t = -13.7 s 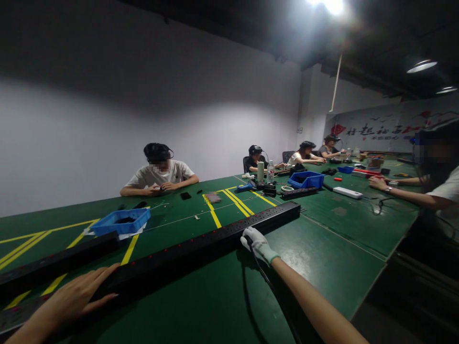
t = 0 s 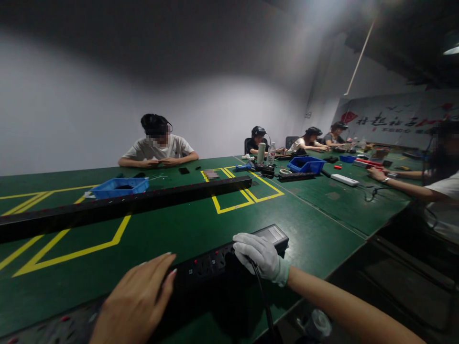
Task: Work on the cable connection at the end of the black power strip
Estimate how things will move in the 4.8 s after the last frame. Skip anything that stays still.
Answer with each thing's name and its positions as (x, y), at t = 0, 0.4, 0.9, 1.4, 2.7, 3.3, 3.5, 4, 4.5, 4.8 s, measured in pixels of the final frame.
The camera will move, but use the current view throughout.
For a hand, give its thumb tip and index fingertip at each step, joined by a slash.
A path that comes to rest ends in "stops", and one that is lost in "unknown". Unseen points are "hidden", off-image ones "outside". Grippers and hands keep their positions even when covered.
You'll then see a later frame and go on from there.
long black power strip: (172, 284) (176, 275) (177, 265) (173, 261) (180, 259) stops
black plug with cable: (247, 258) (246, 251) (233, 252) (224, 241) (231, 247) (232, 251) (232, 252) (231, 247) stops
left hand: (187, 266)/(190, 250) (229, 241)/(225, 234) (219, 247)/(216, 249) (217, 245)/(213, 243) (218, 260)/(227, 235) stops
right hand: (241, 252)/(235, 246) (238, 247)/(233, 240) (226, 252)/(222, 246) (218, 245)/(226, 239) (222, 246)/(226, 238) (222, 258)/(230, 246) (222, 259)/(229, 246) (221, 257)/(224, 237) stops

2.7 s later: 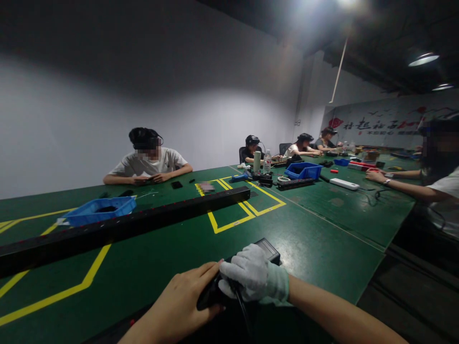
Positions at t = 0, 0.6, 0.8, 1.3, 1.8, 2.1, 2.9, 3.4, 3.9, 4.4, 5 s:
right hand: (221, 284)/(225, 271) (221, 303)/(230, 281) (222, 305)/(229, 281) (220, 302)/(222, 271) (220, 297)/(222, 269) stops

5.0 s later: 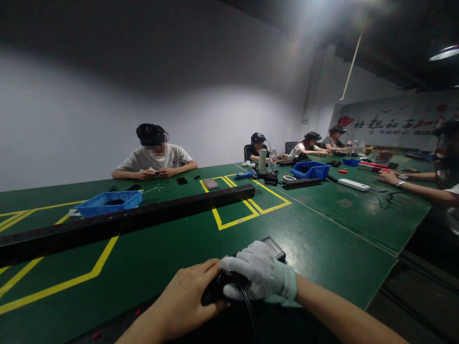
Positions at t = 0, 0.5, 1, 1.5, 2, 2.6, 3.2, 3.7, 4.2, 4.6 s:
long black power strip: (166, 308) (166, 308) (166, 308) (166, 308) (164, 308) (129, 334) stops
black plug with cable: (236, 280) (236, 280) (236, 280) (236, 280) (235, 274) (233, 268) (234, 270) (238, 251) (205, 273) (209, 295)
left hand: (223, 301)/(230, 266) (223, 301)/(230, 267) (222, 300)/(229, 265) (222, 299)/(229, 266) (221, 299)/(229, 263) (209, 307)/(216, 273) (217, 307)/(213, 274) (216, 322)/(215, 289) outside/(204, 322) outside/(203, 324)
right hand: (226, 293)/(227, 265) (226, 294)/(226, 266) (228, 293)/(225, 266) (227, 292)/(226, 267) (224, 286)/(230, 265) (221, 268)/(229, 264) (224, 264)/(228, 269) (227, 249)/(224, 249) (190, 273)/(199, 272) (199, 284)/(202, 282)

